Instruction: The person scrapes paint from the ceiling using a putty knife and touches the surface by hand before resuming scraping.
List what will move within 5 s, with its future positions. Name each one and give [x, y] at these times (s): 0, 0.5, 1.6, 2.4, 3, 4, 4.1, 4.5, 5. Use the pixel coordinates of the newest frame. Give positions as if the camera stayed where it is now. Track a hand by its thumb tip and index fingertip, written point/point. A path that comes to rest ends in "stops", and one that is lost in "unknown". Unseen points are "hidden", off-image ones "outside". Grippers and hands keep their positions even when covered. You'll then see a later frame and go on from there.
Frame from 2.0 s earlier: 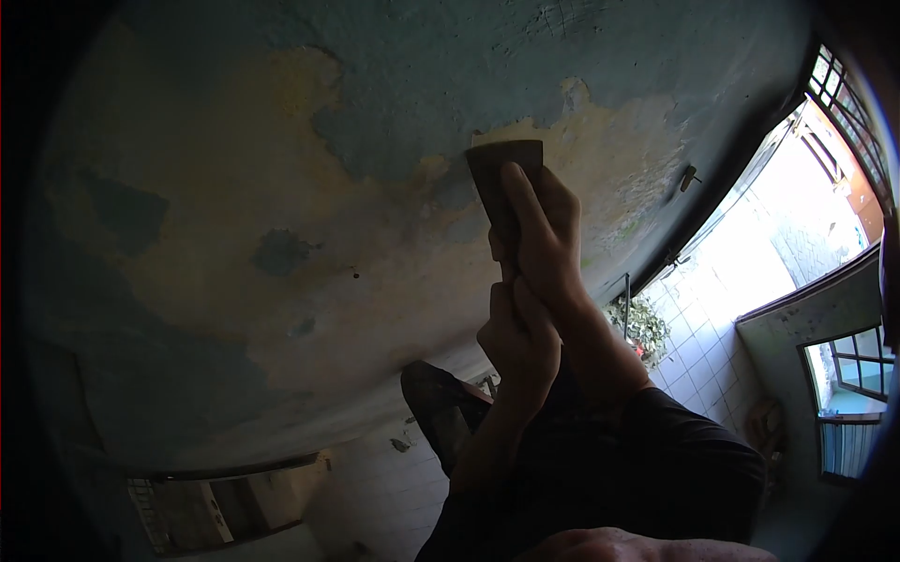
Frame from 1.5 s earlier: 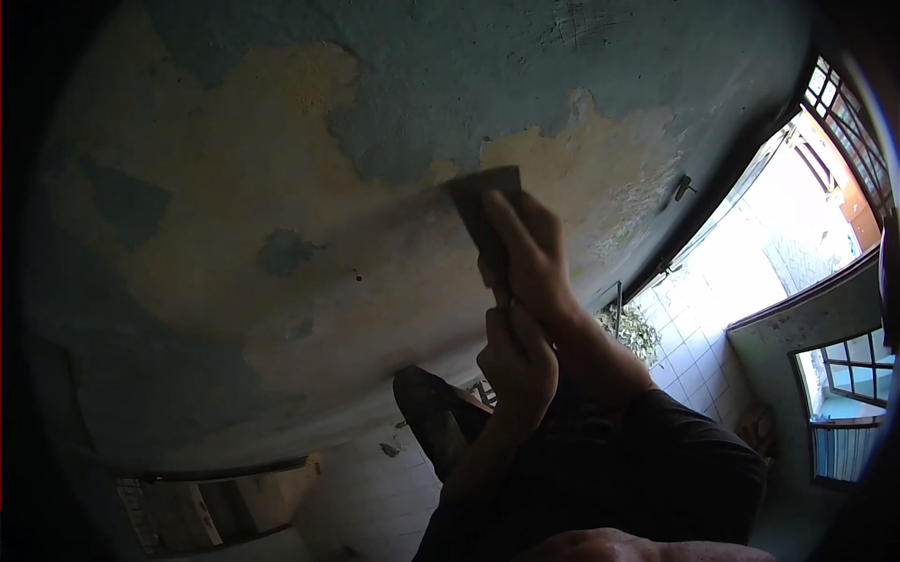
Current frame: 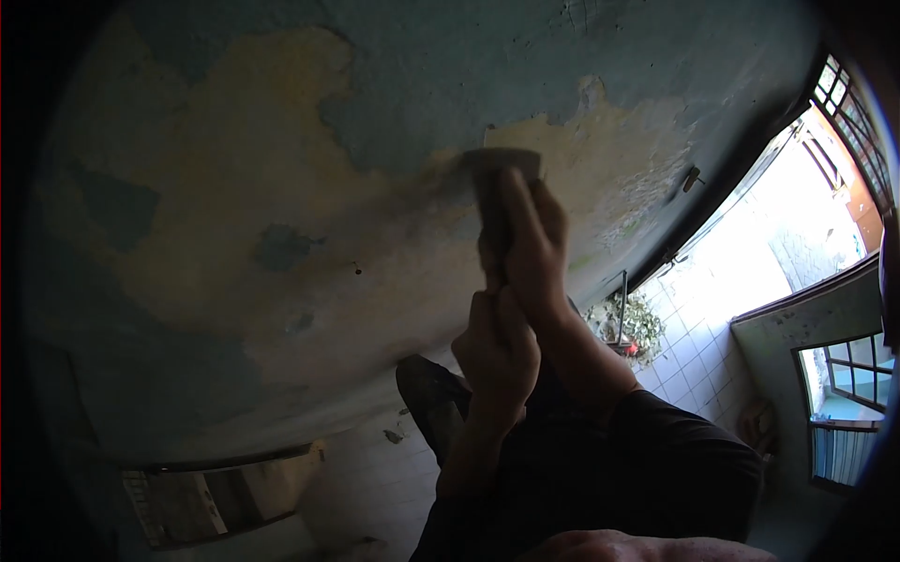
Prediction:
metal putty knife with wooden handle: [494, 239] [470, 330] [433, 391] [359, 391] [401, 383] [476, 346] [486, 330] [532, 295] [488, 291]
left hand: [514, 291]/[512, 301] [467, 368]/[472, 378] [410, 383]/[412, 374] [366, 395]/[338, 383] [410, 389]/[380, 375] [421, 348]/[392, 339] [402, 321]/[350, 317] [355, 238]/[262, 218] [221, 212]/[128, 207]
right hand: [514, 173]/[495, 194] [507, 259]/[491, 289] [459, 421]/[447, 390] [392, 406]/[378, 390] [433, 398]/[422, 383] [500, 371]/[491, 350] [504, 366]/[498, 338] [535, 328]/[533, 293] [505, 327]/[509, 273]

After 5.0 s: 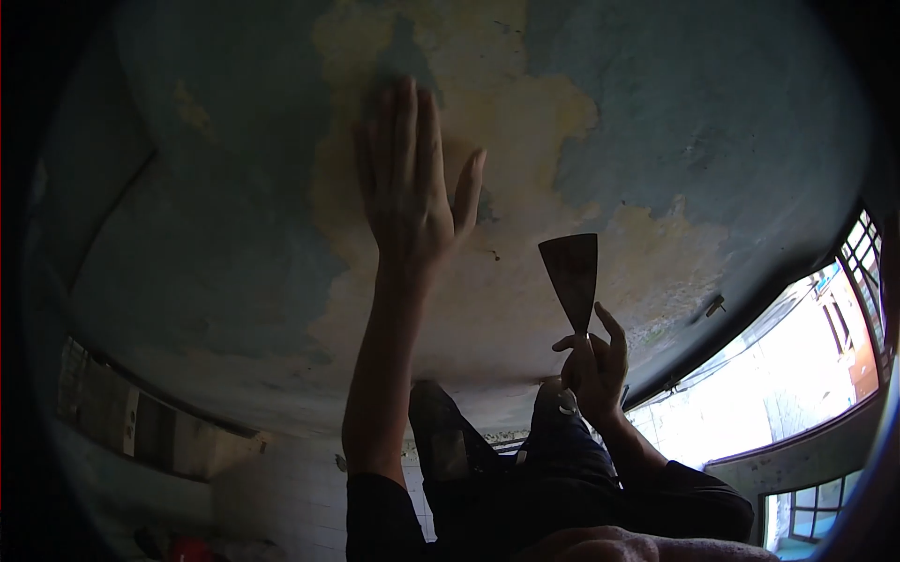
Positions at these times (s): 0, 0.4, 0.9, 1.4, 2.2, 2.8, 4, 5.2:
metal putty knife with wooden handle: [578, 312] [559, 301] [556, 265] [494, 61] [468, 66] [445, 54] [445, 21] outside
left hand: [478, 152]/[426, 91] [443, 105]/[412, 44] [383, 18]/outside [454, 76]/[458, 34] [404, 52]/[412, 27] [374, 66]/[386, 20] [381, 34]/outside [380, 8]/outside
right hand: [583, 340]/[594, 305] [568, 334]/[575, 294] [571, 302]/[572, 258] [523, 114]/[506, 61] [504, 123]/[473, 75] [483, 99]/[451, 58] [480, 60]/[458, 31] [498, 52]/[473, 13]

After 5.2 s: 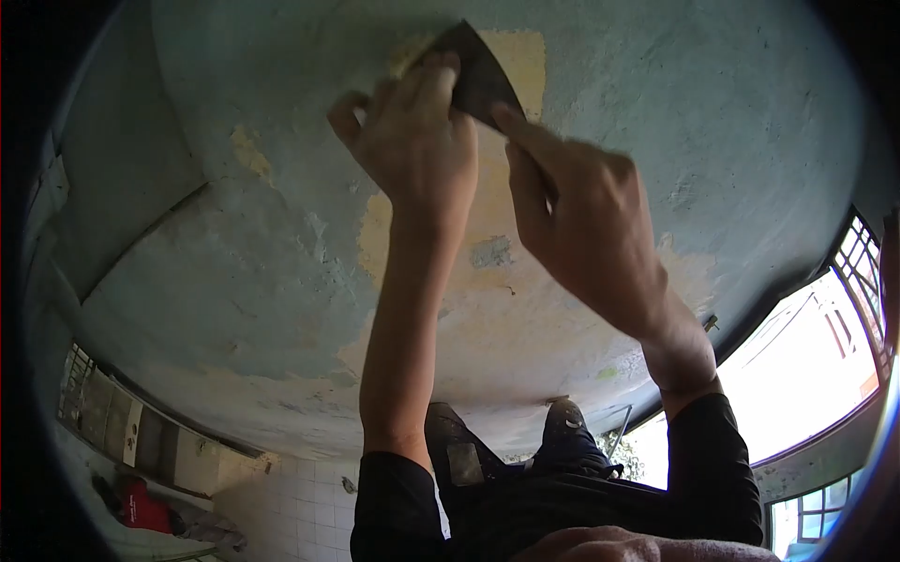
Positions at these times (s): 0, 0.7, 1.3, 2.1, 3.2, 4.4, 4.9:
metal putty knife with wooden handle: [496, 101] [454, 100] [431, 60] [407, 33] [455, 190] [423, 157] [427, 160]
left hand: [430, 94]/[446, 69] [396, 84]/[406, 71] [380, 63]/[387, 40] [362, 43]/[366, 25] [409, 190]/[407, 165] [374, 151]/[377, 142] [379, 165]/[369, 142]
right hand: [525, 153]/[508, 120] [491, 144]/[474, 119] [478, 109]/[451, 87] [457, 67]/[423, 46] [493, 235]/[466, 201] [461, 193]/[440, 171] [458, 188]/[437, 167]

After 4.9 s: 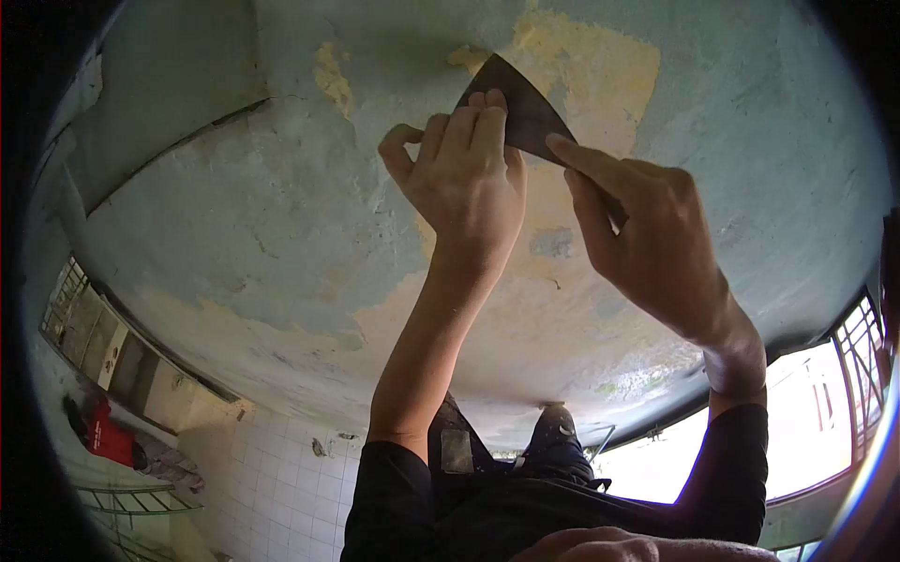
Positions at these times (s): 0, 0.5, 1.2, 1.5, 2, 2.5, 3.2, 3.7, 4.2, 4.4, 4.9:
metal putty knife with wooden handle: [544, 132] [532, 129] [534, 151] [527, 139] [513, 104] [506, 107] [491, 96] [528, 130] [517, 113] [495, 83] [500, 77]
left hand: [483, 123]/[484, 98] [480, 132]/[484, 107] [482, 149]/[486, 132] [474, 134]/[474, 112] [459, 105]/[463, 82] [460, 109]/[462, 85] [449, 104]/[447, 78] [476, 131]/[477, 103] [462, 109]/[461, 87] [446, 88]/[447, 67] [456, 81]/[458, 63]
right hand: [575, 168]/[558, 141] [577, 181]/[556, 153] [574, 194]/[557, 167] [566, 179]/[552, 154] [559, 153]/[543, 132] [543, 146]/[523, 129] [542, 143]/[519, 125] [568, 165]/[546, 142] [560, 153]/[536, 134] [553, 130]/[528, 113] [555, 124]/[527, 109]

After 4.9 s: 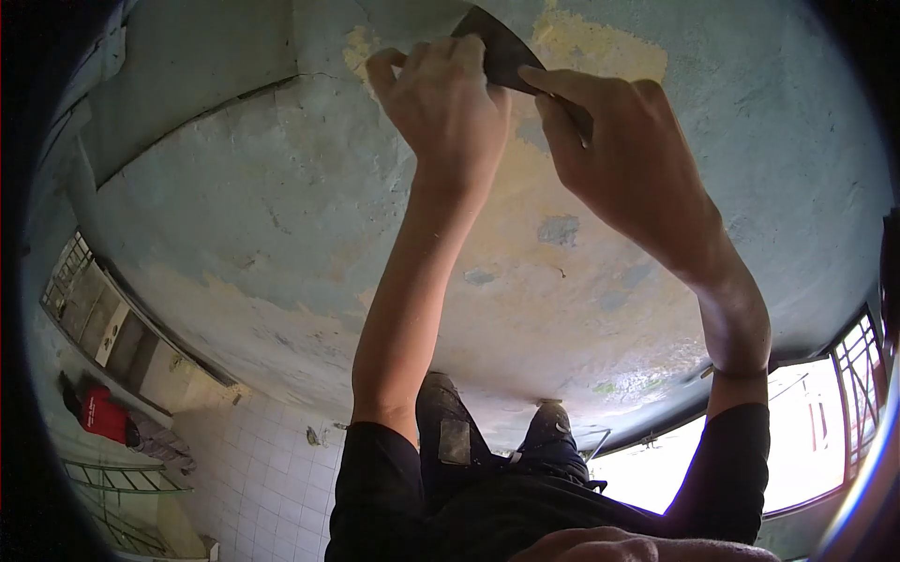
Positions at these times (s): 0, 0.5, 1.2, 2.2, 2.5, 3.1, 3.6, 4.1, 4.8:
metal putty knife with wooden handle: [519, 66] [522, 84] [507, 70] [493, 46] [489, 42] [484, 35] [488, 40] [493, 43] [474, 24]
left hand: [478, 68]/[481, 52] [474, 81]/[480, 62] [468, 69]/[473, 56] [448, 45]/[455, 39] [448, 44]/[455, 32] [434, 41]/[444, 23] [447, 23]/[446, 26] [450, 30]/[451, 25] [444, 23]/[436, 25]
right hand: [567, 108]/[542, 94] [564, 113]/[548, 103] [561, 106]/[543, 90] [559, 82]/[556, 99] [546, 85]/[535, 88] [543, 70]/[518, 64] [551, 84]/[549, 95] [563, 78]/[554, 92] [534, 78]/[531, 83]

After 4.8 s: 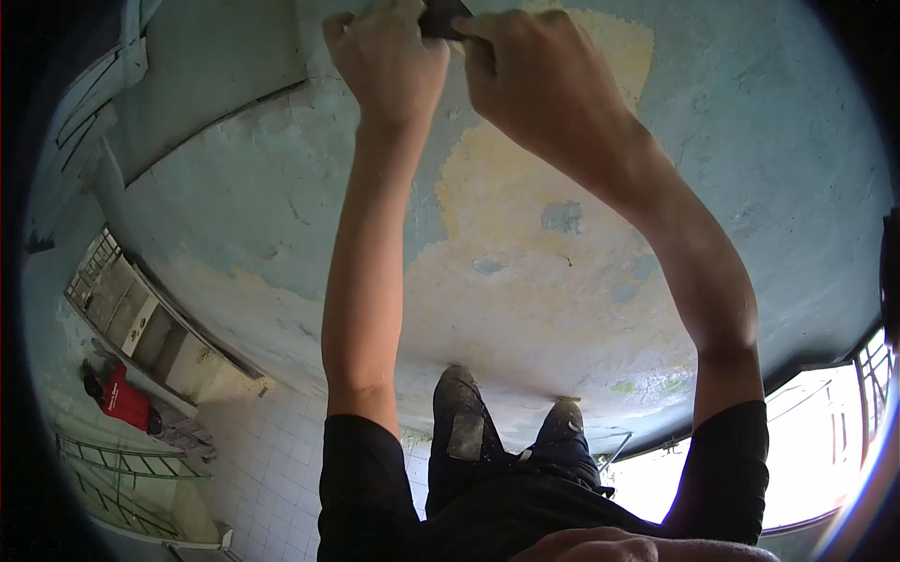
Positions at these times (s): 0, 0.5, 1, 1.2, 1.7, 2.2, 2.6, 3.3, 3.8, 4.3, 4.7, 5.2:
metal putty knife with wooden handle: [451, 20] [467, 34] [524, 241] [515, 310] [510, 351] [502, 170] [484, 127] [505, 83] [515, 106] [498, 99] [492, 103] [478, 71]
left hand: [430, 22]/[423, 25] [439, 16]/[430, 23] [479, 255]/[474, 230] [521, 341]/[523, 342] [505, 363]/[514, 377] [540, 217]/[512, 183] [509, 182]/[462, 148] [551, 129]/[512, 99] [553, 148]/[517, 119] [537, 143]/[496, 107] [523, 146]/[505, 124] [507, 122]/[494, 104]
right hand: [505, 63]/[506, 69] [508, 62]/[497, 58] [548, 274]/[551, 252] [529, 340]/[531, 335] [541, 335]/[529, 312] [498, 129]/[481, 102] [487, 88]/[470, 65] [477, 56]/[453, 37] [481, 73]/[461, 55] [464, 61]/[458, 50] [461, 57]/[446, 43] [462, 41]/[448, 26]

